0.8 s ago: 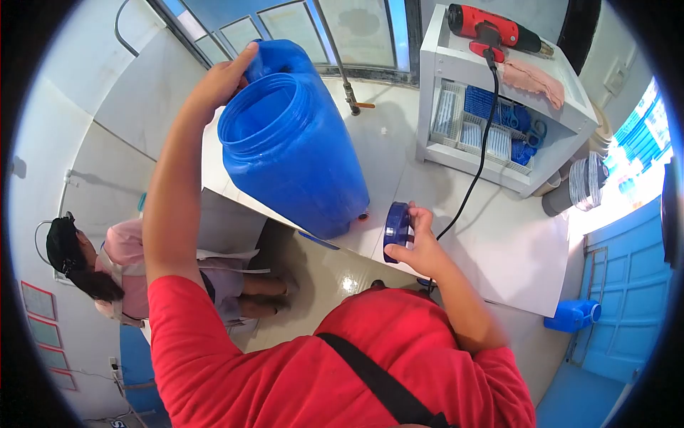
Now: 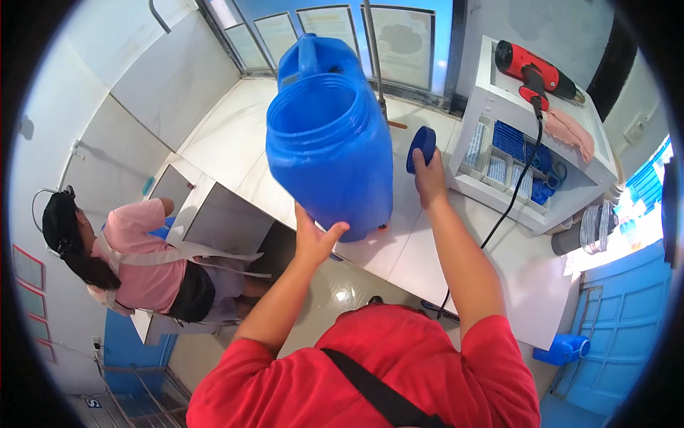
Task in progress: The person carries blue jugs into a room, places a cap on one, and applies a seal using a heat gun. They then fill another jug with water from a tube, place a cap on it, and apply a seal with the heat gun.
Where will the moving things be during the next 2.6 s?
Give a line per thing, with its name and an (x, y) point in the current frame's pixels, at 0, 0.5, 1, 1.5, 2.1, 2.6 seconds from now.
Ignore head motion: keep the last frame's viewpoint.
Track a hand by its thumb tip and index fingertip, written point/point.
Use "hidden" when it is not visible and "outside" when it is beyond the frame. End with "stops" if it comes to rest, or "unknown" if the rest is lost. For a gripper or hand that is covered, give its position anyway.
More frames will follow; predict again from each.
large blue plastic jug: (329, 144) (334, 123) (337, 131) (337, 131) (337, 122) (341, 122)
dark blue round cap: (421, 150) (403, 107) (424, 221) (436, 238) stops
left hand: (350, 226)/(309, 189) (346, 191)/(308, 154) (377, 223)/(376, 230) (265, 129)/(249, 99) (318, 145)/(277, 97) (330, 191)/(295, 165)
right hand: (414, 149)/(422, 143) (405, 107)/(404, 102) (424, 242)/(427, 217) (389, 223)/(410, 191) (380, 183)/(397, 143) (565, 140)/(568, 113)

